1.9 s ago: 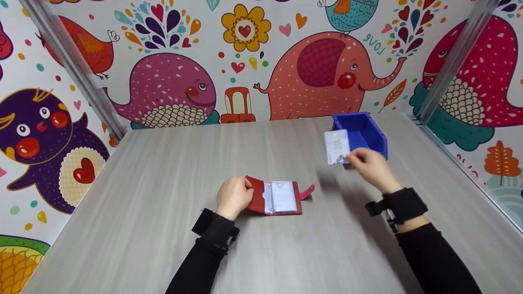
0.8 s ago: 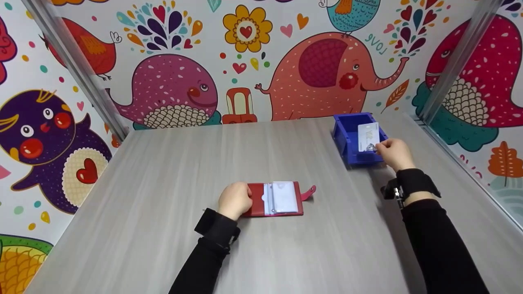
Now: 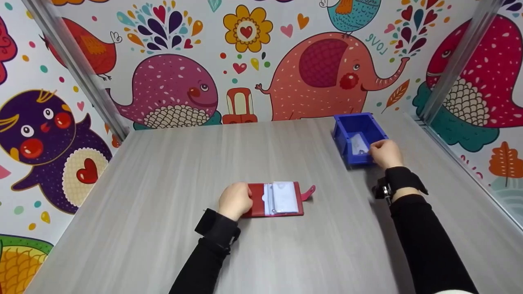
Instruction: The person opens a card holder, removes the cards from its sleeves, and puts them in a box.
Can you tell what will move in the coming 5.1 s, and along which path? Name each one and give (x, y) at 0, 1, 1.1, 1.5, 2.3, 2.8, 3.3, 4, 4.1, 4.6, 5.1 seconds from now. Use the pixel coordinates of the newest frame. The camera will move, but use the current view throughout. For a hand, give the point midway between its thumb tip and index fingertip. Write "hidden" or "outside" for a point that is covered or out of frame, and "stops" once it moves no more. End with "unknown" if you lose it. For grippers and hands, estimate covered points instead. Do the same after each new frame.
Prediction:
right hand: (372, 152) (360, 148) (356, 148) (337, 155) (300, 177) (293, 184) (291, 187) (291, 189) (291, 189) (290, 191) (288, 194)

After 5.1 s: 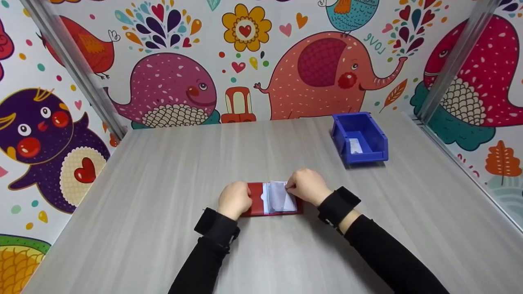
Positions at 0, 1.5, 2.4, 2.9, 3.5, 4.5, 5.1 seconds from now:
left hand: (247, 202) (255, 197) (276, 202) (276, 202) (273, 199) (258, 198) (248, 201)

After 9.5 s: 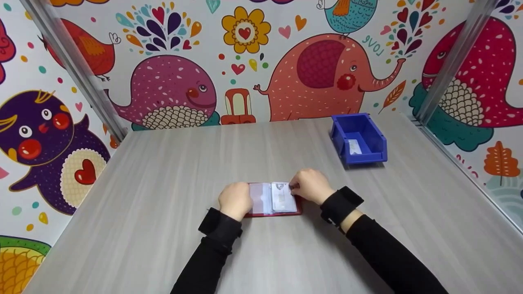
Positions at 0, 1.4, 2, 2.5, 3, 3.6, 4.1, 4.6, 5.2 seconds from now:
white VIP card: (283, 198) (283, 198) (282, 197) (282, 197) (279, 197) (273, 196) (268, 195) (264, 192) (268, 179)
left hand: (245, 201) (269, 204) (270, 204) (271, 202) (268, 203) (260, 204) (254, 203) (249, 200) (255, 192)

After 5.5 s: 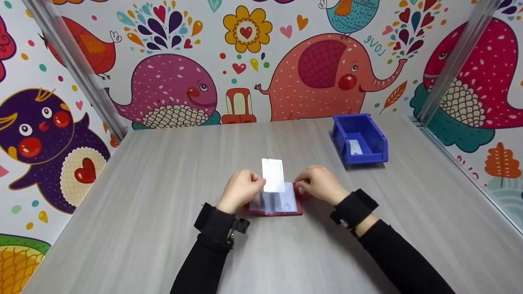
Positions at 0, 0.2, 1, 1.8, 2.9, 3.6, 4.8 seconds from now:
white VIP card: (273, 176) (276, 175) (285, 173) (285, 173) (313, 156) (338, 145) (366, 136)
left hand: (260, 188) (262, 188) (272, 187) (274, 187) (249, 192) (244, 200) (245, 205)
right hand: (295, 187) (297, 183) (295, 190) (296, 191) (325, 171) (349, 161) (375, 150)

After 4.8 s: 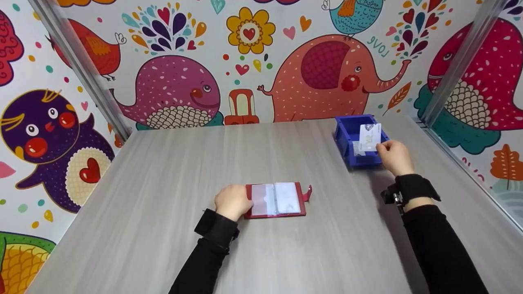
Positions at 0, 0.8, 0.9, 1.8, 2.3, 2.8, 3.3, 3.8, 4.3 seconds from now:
white VIP card: (369, 137) (359, 146) stops
right hand: (378, 151) (375, 151) (373, 151) (357, 149) (335, 155) (314, 167) (300, 182) (295, 186) (294, 190)

